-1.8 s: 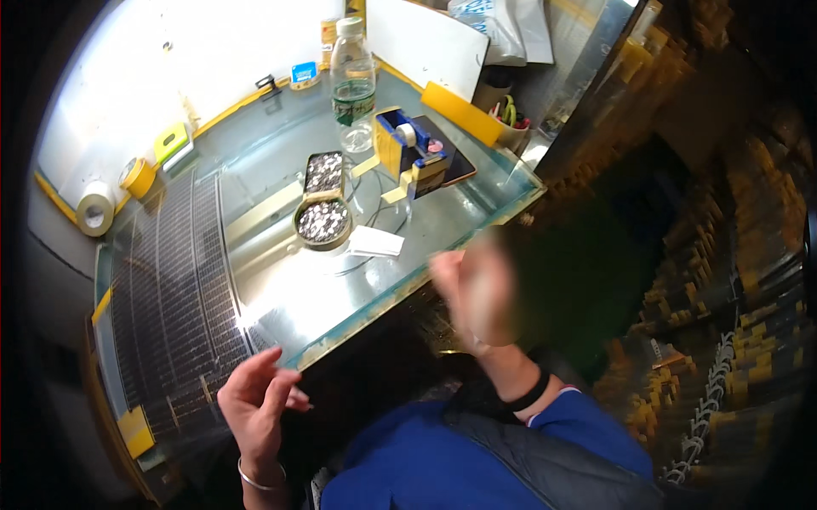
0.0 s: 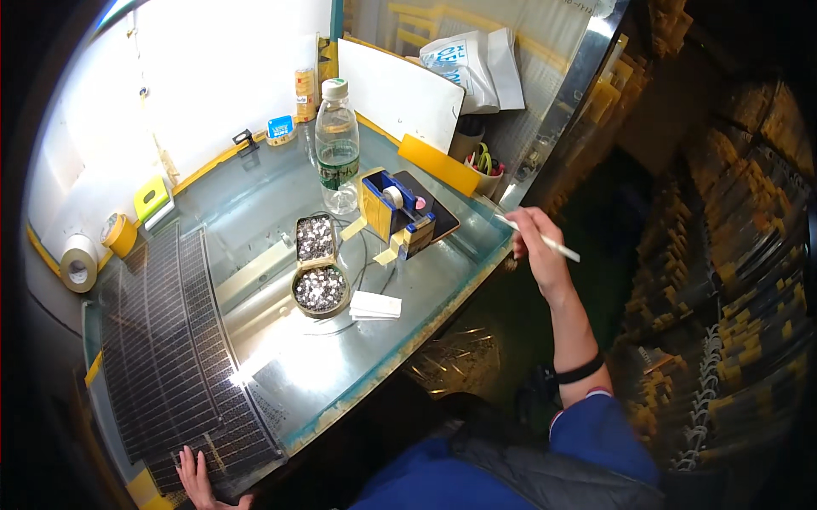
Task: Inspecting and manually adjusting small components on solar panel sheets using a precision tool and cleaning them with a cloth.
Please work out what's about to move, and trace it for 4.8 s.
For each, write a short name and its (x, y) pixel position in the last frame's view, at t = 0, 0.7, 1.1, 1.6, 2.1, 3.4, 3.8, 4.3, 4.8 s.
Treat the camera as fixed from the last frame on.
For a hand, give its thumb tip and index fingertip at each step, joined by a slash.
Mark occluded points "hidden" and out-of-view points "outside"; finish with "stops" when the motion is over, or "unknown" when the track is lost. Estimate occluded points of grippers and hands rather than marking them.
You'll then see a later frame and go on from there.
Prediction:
white craft knife: (541, 238) (499, 152) hidden hidden hidden hidden hidden hidden hidden
left hand: (250, 489)/(200, 453) (259, 498)/(198, 445) (237, 500)/(198, 455) outside/(162, 491) (149, 503)/(146, 487) (146, 467)/(154, 468) (172, 440)/(173, 425) (108, 391)/(92, 360) outside
right hand: (520, 212)/(504, 220) (489, 157)/(495, 163) (486, 144)/(494, 149) (209, 309)/(214, 309) (157, 396)/(158, 387) outside unknown

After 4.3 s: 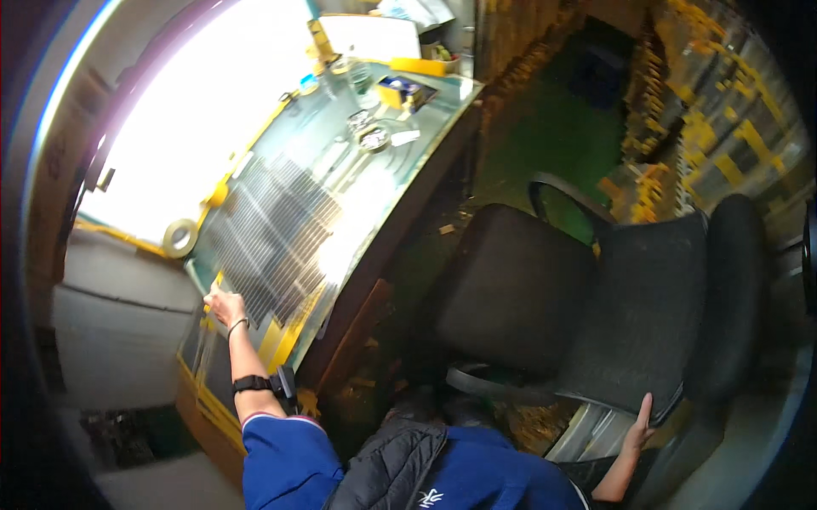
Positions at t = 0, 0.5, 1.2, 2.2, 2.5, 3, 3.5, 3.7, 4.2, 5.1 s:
black office chair: (594, 306) (607, 301) (606, 245) (620, 104) (608, 64) hidden hidden hidden hidden hidden
black grid-patterned film sheets: (272, 240) (272, 240) (272, 240) (272, 240) (272, 240) (272, 240) (293, 240) (305, 241) (303, 248) (307, 234)
left hand: (235, 293)/(219, 279) (446, 362)/(443, 368) (455, 227)/(454, 230) (539, 123)/(537, 130) (555, 113)/(554, 119) (441, 200)/(433, 208) (267, 302)/(253, 325) (306, 304)/(277, 323) (309, 301)/(294, 318) (297, 339)/(295, 338)
right hand: (648, 397)/(657, 390) (641, 400)/(655, 390) (632, 274)/(661, 271) (651, 118)/(669, 121) (647, 88)/(658, 91) (551, 130)/(543, 130) (372, 194)/(373, 185) (363, 208)/(367, 198) (373, 212)/(375, 193) (369, 166)/(365, 167)

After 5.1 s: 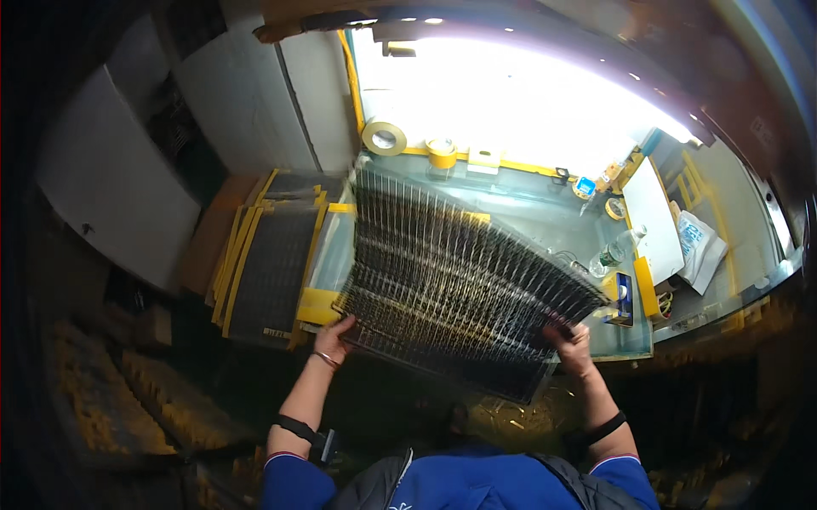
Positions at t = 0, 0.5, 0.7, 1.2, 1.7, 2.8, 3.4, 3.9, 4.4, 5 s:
black grid-patterned film sheets: (457, 287) (476, 283) (454, 266) (676, 424) (668, 426) (560, 371) (534, 386) (509, 359) (510, 358) (514, 365)
joined metal tins of small parts: (572, 290) (572, 290) (572, 290) (570, 294) (571, 265) (600, 239) stops
clear yellow-edged plastic sleeve: (334, 255) (334, 255) (334, 255) (334, 255) (334, 255) (396, 272) stops
left hand: (354, 319)/(354, 313) (369, 287)/(368, 271) (384, 274)/(382, 266) (556, 323)/(559, 306) (549, 287)/(551, 287) (420, 358)/(430, 343) (412, 323)/(401, 329) (383, 361)/(380, 356) (381, 366)/(380, 363) (374, 359)/(371, 359)
right hand: (546, 330)/(544, 325) (548, 328)/(549, 312) (559, 326)/(558, 315) (661, 500)/(668, 501) outside (632, 413)/(633, 396) (613, 393)/(608, 379) (578, 385)/(575, 374) (576, 397)/(576, 384) (581, 401)/(583, 390)

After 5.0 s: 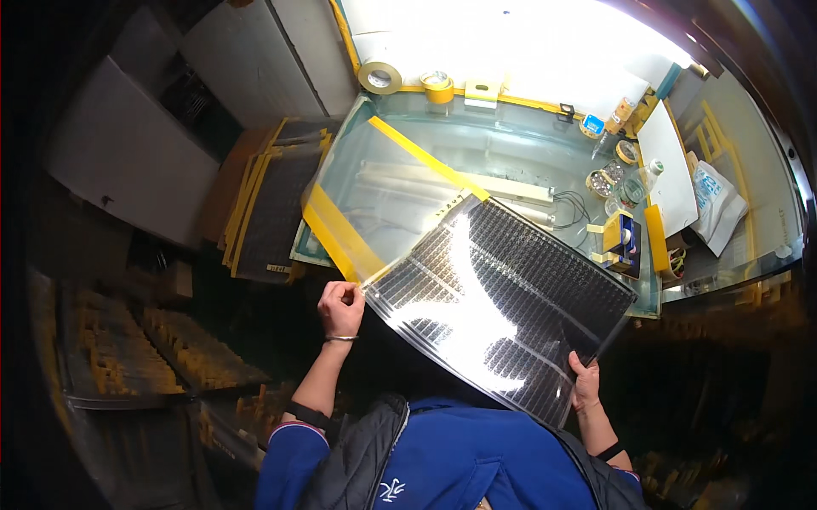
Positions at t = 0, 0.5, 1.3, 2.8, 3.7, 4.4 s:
black grid-patterned film sheets: (500, 303) (505, 307) (463, 271) (386, 242) (384, 252) (379, 411)
clear yellow-edged plastic sleeve: (386, 201) (387, 207) (418, 231) (380, 244) (365, 248) (364, 404)
left hand: (352, 286)/(349, 286) (377, 301)/(376, 298) (452, 272)/(458, 271) (337, 315)/(340, 307) (265, 264)/(243, 258) (265, 263)/(249, 251)
right hand: (570, 353)/(574, 341) (566, 359)/(571, 346) (511, 304)/(509, 293) (480, 288)/(484, 291) (386, 327)/(401, 321) (312, 479)/(329, 490)

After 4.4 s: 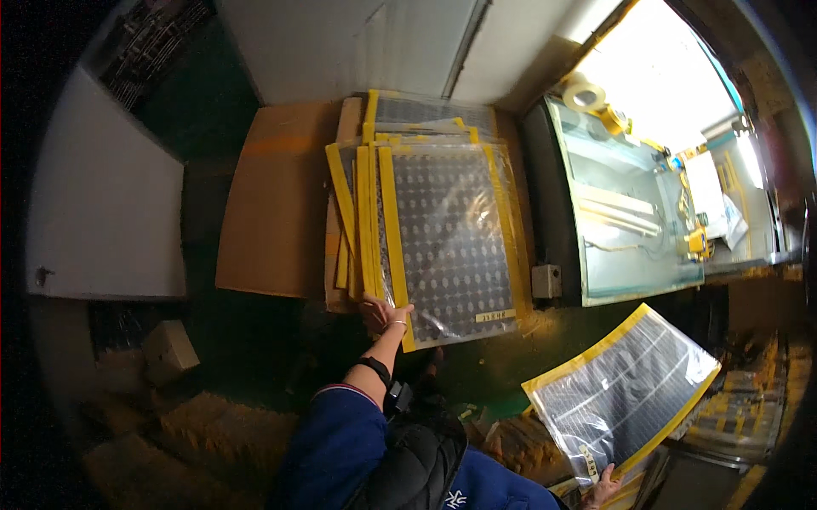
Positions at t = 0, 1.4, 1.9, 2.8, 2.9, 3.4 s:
black grid-patterned film sheets: (622, 393) (429, 341) hidden hidden hidden hidden
clear yellow-edged plastic sleeve: (622, 393) (426, 340) (441, 351) (441, 351) (412, 301) hidden
stack of yellow-edged sleeved sheets: (444, 242) (487, 205) (439, 237) (439, 213) (443, 211) (437, 203)
left hand: (410, 307)/(369, 297) (437, 212)/(428, 210) (385, 315)/(361, 303) (409, 295)/(410, 303) (384, 316)/(370, 326) (461, 298)/(450, 304)
right hand: (605, 469)/(614, 466) (485, 392)/(484, 386) (501, 345)/(502, 338) (437, 312)/(437, 303) (445, 309)/(449, 307) (477, 313)/(462, 304)

